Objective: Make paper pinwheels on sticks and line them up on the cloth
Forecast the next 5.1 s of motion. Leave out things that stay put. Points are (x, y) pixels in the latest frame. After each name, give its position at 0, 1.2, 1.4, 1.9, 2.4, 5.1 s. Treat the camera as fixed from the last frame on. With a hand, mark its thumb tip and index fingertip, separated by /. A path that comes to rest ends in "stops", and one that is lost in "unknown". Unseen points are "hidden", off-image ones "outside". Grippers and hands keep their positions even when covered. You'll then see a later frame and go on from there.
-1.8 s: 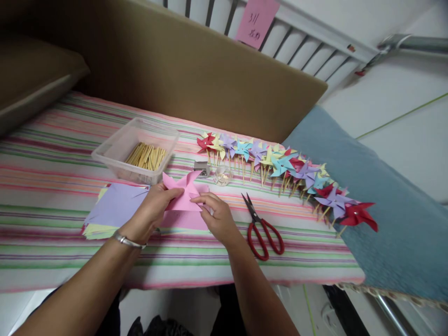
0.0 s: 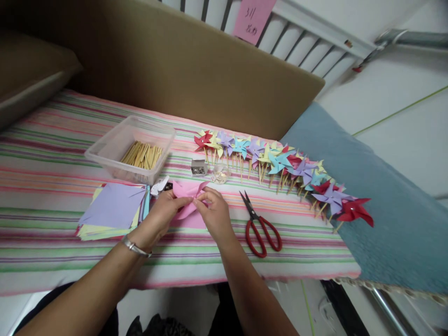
pink paper pinwheel: (191, 198) (193, 197) (194, 198) (207, 214) (199, 210) (203, 217)
left hand: (195, 198)/(190, 201) (196, 199)/(195, 197) (197, 199)/(196, 196) (206, 214)/(209, 209) (196, 213)/(198, 213) (195, 222)/(202, 217)
right hand: (195, 201)/(196, 203) (196, 199)/(203, 206) (195, 200)/(207, 207) (211, 185)/(209, 185) (194, 172)/(193, 174) unknown

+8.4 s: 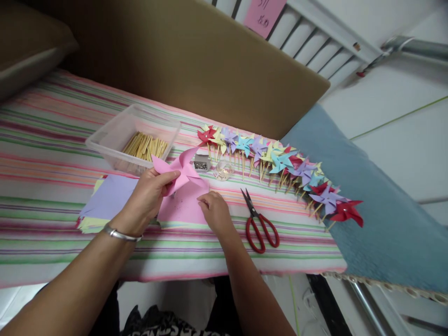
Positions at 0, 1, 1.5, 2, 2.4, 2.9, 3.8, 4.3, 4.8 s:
pink paper pinwheel: (182, 173) (182, 172) (182, 173) (183, 173) (184, 174) (186, 176) (192, 185) (203, 193) (202, 194)
small metal pin: hidden hidden hidden hidden hidden hidden (220, 190) (206, 197) (205, 195)
left hand: (181, 171)/(169, 183) (181, 172)/(170, 182) (181, 173)/(169, 184) (182, 173)/(170, 183) (184, 174)/(171, 184) (186, 177)/(175, 185) (193, 185)/(182, 192) (206, 192)/(203, 191) (207, 192)/(207, 189)
right hand: (202, 202)/(197, 200) (201, 199)/(196, 195) (204, 195)/(201, 193) (206, 194)/(203, 198) (204, 196)/(200, 200) (200, 195)/(198, 198) (222, 190)/(221, 189) (209, 199)/(207, 200) (207, 198)/(205, 197)

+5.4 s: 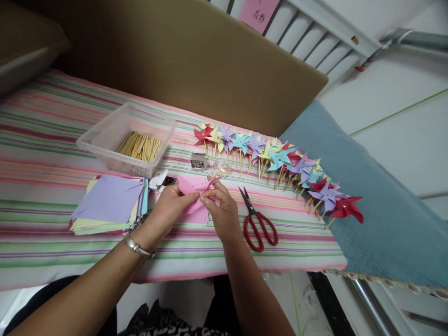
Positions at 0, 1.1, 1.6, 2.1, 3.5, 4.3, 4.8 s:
pink paper pinwheel: (197, 194) (199, 194) (200, 194) (200, 195) (197, 191) (128, 202) (139, 202)
left hand: (203, 192)/(204, 188) (204, 194)/(202, 196) (205, 195)/(205, 192) (205, 197)/(205, 194) (198, 190)/(192, 197) (115, 206)/(142, 196) (135, 208)/(143, 197)
right hand: (202, 197)/(201, 198) (203, 199)/(204, 200) (203, 199)/(205, 200) (203, 200)/(206, 200) (208, 199)/(211, 197) (123, 156)/(123, 157) (121, 146)/(123, 149)

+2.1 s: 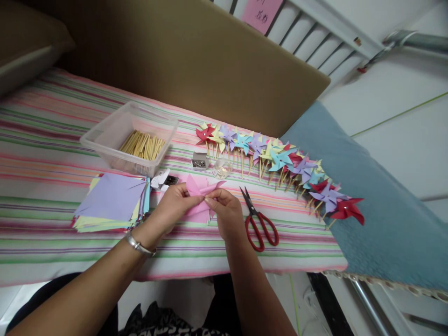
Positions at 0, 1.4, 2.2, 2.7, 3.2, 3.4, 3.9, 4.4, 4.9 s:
pink paper pinwheel: (202, 194) (200, 190) (148, 198) (156, 198) (175, 204) (186, 207) (184, 192) (185, 188) (186, 186)
wooden stick: hidden hidden hidden (125, 143) (189, 131) (218, 158) (223, 185) (203, 203) (206, 193)
left hand: (207, 196)/(207, 194) (200, 190)/(194, 196) (122, 202)/(147, 193) (141, 205)/(147, 195) (163, 209)/(171, 202) (182, 213)/(185, 205) (185, 190)/(182, 188) unknown
right hand: (205, 199)/(208, 199) (210, 198)/(213, 196) (126, 154)/(126, 155) (124, 145)/(126, 148) (187, 123)/(184, 132) (235, 154)/(231, 151) (244, 171)/(238, 169) (226, 182)/(222, 187) (248, 211)/(249, 204)

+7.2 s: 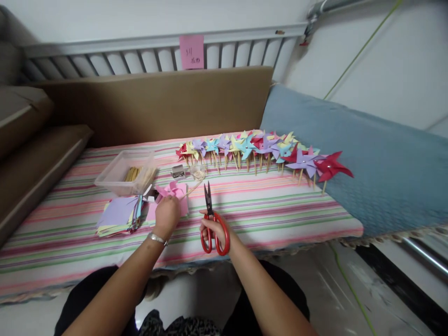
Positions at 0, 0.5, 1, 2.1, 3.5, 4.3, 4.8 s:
red-handled scissors: (212, 222) (211, 237) (210, 234) (207, 223) (205, 221) (192, 210) (199, 211)
wooden stick: (189, 191) (185, 198) (187, 203) (192, 196) (178, 199) (175, 191) (170, 189)
left hand: (178, 204)/(180, 204) (183, 204)/(183, 205) (184, 211)/(188, 207) (191, 199)/(192, 201) (183, 201)/(184, 200) (171, 184)/(172, 185) (167, 184)/(169, 182)
right hand: (202, 218)/(201, 211) (199, 230)/(202, 237) (196, 224)/(199, 232) (198, 210)/(200, 223) (193, 211)/(199, 223) (178, 187)/(176, 183) (178, 187)/(177, 183)

